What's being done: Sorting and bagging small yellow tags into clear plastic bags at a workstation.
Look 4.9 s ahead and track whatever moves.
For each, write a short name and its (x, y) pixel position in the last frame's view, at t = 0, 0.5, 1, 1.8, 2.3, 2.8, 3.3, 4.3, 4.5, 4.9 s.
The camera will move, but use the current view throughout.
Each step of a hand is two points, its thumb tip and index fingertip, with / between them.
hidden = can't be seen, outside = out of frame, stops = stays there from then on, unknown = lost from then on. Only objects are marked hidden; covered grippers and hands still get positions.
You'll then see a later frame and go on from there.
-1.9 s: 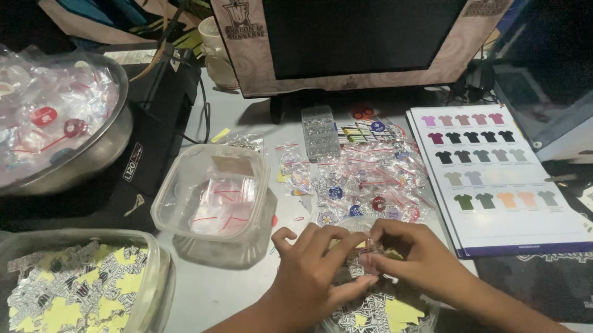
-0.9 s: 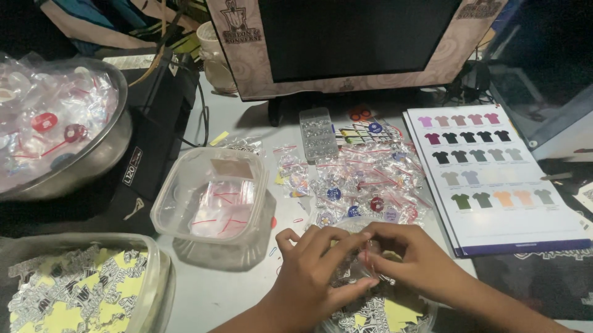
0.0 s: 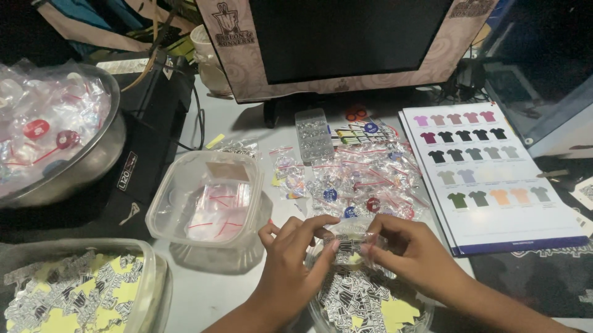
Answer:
black-and-white logo tag with yellow back: (347, 251) (348, 247) (345, 252) (335, 260) (327, 257) (328, 256) (329, 254) hidden hidden hidden
black-and-white logo tag with yellow back: hidden hidden hidden hidden hidden (381, 248) (385, 217) (378, 245) (377, 243) (369, 250)
left hand: (337, 245)/(339, 224) (341, 247)/(326, 212) (346, 251)/(329, 212) (363, 280)/(350, 224) (357, 268)/(348, 230) (354, 263)/(349, 228) (353, 261)/(348, 228) (355, 266)/(356, 233) (354, 266)/(357, 235) (362, 273)/(362, 235)
right hand: (360, 248)/(371, 252) (363, 245)/(375, 251) (360, 252)/(375, 254) (360, 250)/(354, 231) (368, 252)/(364, 249) (375, 251)/(380, 254) (375, 228)/(369, 206) (363, 249)/(374, 248) (363, 246)/(353, 225) (360, 250)/(361, 249)

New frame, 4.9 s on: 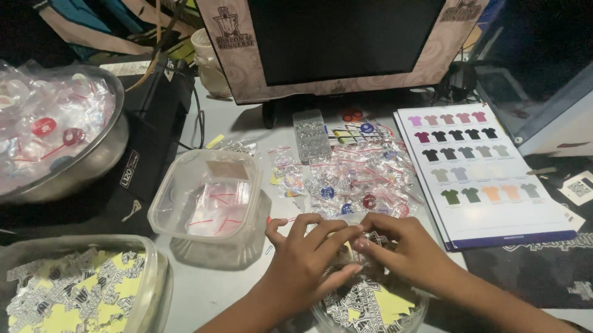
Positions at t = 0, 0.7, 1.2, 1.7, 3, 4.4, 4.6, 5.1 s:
small clear zip bag: (347, 253) (349, 252) (350, 241) (353, 240) (355, 242) (358, 244) (357, 244) (351, 234)
black-and-white logo tag with yellow back: (364, 244) (354, 249) (350, 241) (351, 240) (347, 240) (350, 243) (350, 243) (349, 236)
left hand: (357, 265)/(357, 228) (359, 267)/(350, 233) (330, 239)/(336, 216) (337, 241)/(340, 227) (346, 255)/(338, 228) (350, 258)/(342, 225) (338, 245)/(341, 229) (328, 231)/(327, 230)
right hand: (355, 244)/(357, 243) (351, 251)/(365, 253) (357, 239)/(373, 247) (360, 235)/(371, 243) (360, 239)/(366, 240) (371, 249)/(378, 247) (367, 252)/(375, 248) (367, 230)/(359, 228)

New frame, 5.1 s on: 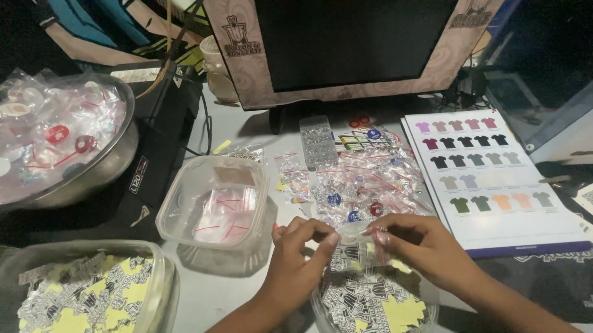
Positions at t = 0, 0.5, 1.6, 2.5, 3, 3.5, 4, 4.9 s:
small clear zip bag: (359, 242) (380, 203) hidden hidden hidden hidden hidden hidden
black-and-white logo tag with yellow back: (358, 244) (378, 202) hidden hidden hidden hidden hidden hidden
left hand: (336, 240)/(335, 239) (323, 229)/(323, 232) (269, 210)/(243, 228) (270, 210)/(252, 207) (236, 208)/(235, 175) (237, 192)/(226, 201) (190, 199)/(191, 165) (334, 244)/(319, 202)
right hand: (376, 239)/(367, 236) (409, 201)/(403, 190) (395, 195)/(394, 179) (389, 203)/(388, 186) (389, 200)/(388, 186) (390, 204)/(388, 188) (391, 204)/(387, 188) (365, 240)/(354, 225)

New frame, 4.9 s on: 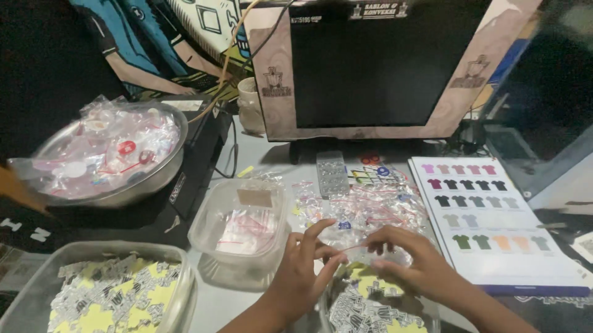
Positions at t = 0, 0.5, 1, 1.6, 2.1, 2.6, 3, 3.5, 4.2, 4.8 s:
small clear zip bag: (357, 254) (364, 264) (360, 282) (357, 271) (357, 273) (356, 279) (357, 278) (357, 277) (350, 263) (351, 244)
left hand: (345, 262)/(334, 223) (361, 281)/(344, 239) (367, 291)/(366, 274) (354, 270)/(347, 273) (356, 273)/(351, 273) (368, 298)/(360, 260) (368, 294)/(362, 261) (365, 290)/(361, 260) (349, 273)/(349, 240) (361, 263)/(355, 226)
right hand: (372, 262)/(362, 249) (390, 257)/(385, 270) (377, 275)/(380, 281) (372, 283)/(373, 278) (369, 290)/(365, 278) (370, 288)/(372, 288) (370, 284)/(372, 287) (367, 300)/(366, 272) (360, 265)/(361, 264) (363, 250)/(360, 246)

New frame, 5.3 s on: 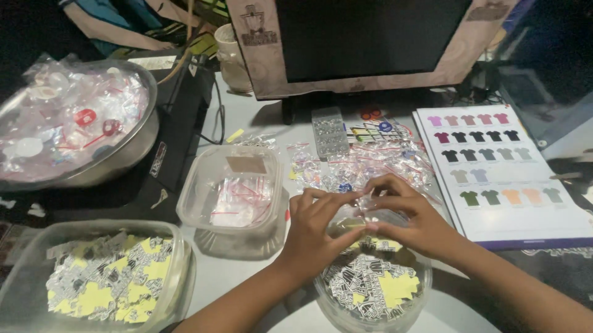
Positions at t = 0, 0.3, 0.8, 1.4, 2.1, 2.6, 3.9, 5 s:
small clear zip bag: (354, 215) (353, 219) (354, 221) (348, 218) (350, 218) (355, 223) (366, 230) (365, 228)
black-and-white logo tag with yellow back: hidden hidden hidden hidden (375, 213) (374, 209) (375, 227) (373, 226)
left hand: (367, 233)/(359, 197) (365, 233)/(359, 197) (365, 234)/(357, 205) (365, 229)/(353, 197) (365, 233)/(359, 201) (370, 238)/(362, 204) (381, 245)/(371, 212) (363, 224)/(361, 225)
right hand: (367, 228)/(357, 211) (368, 228)/(363, 222) (371, 228)/(363, 224) (364, 253)/(374, 243) (383, 208)/(389, 203) (373, 222)/(381, 200) (370, 231)/(380, 225) (369, 234)/(372, 231)

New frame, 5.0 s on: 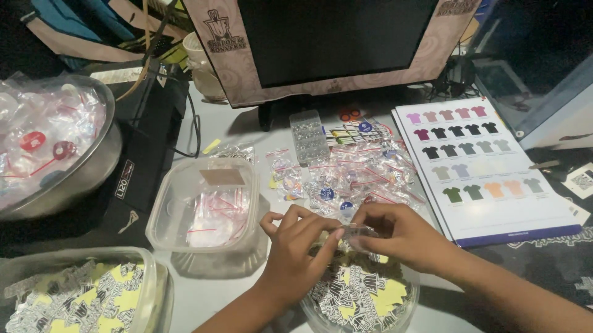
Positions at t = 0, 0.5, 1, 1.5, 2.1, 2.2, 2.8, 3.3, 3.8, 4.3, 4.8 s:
small clear zip bag: (345, 237) (341, 226) (339, 223) (339, 223) (339, 221) (341, 222) (350, 241) (335, 236) (327, 227) (324, 227) (328, 230)
black-and-white logo tag with yellow back: (353, 234) (354, 224) (351, 223) (347, 221) (342, 221) (339, 220) (333, 229) (326, 238) (321, 229) (318, 227) (321, 231)
black-and-white logo tag with yellow back: hidden hidden hidden hidden hidden hidden hidden hidden hidden (353, 240) (373, 213)
left hand: (341, 234)/(340, 234) (349, 242)/(339, 217) (343, 238)/(322, 200) (345, 241)/(327, 200) (335, 231)/(320, 195) (333, 229)/(313, 191) (364, 256)/(364, 220) (355, 247)/(338, 218) (345, 239)/(332, 207) (344, 238)/(329, 205) (348, 244)/(336, 211)
right hand: (349, 242)/(353, 239) (353, 233)/(345, 231) (356, 231)/(346, 219) (355, 226)/(364, 225) (352, 229)/(359, 227) (354, 225)/(350, 226) (358, 231)/(358, 227) (357, 235)/(354, 222) (351, 257)/(362, 256) (354, 240)/(353, 239) (364, 214)/(363, 222)

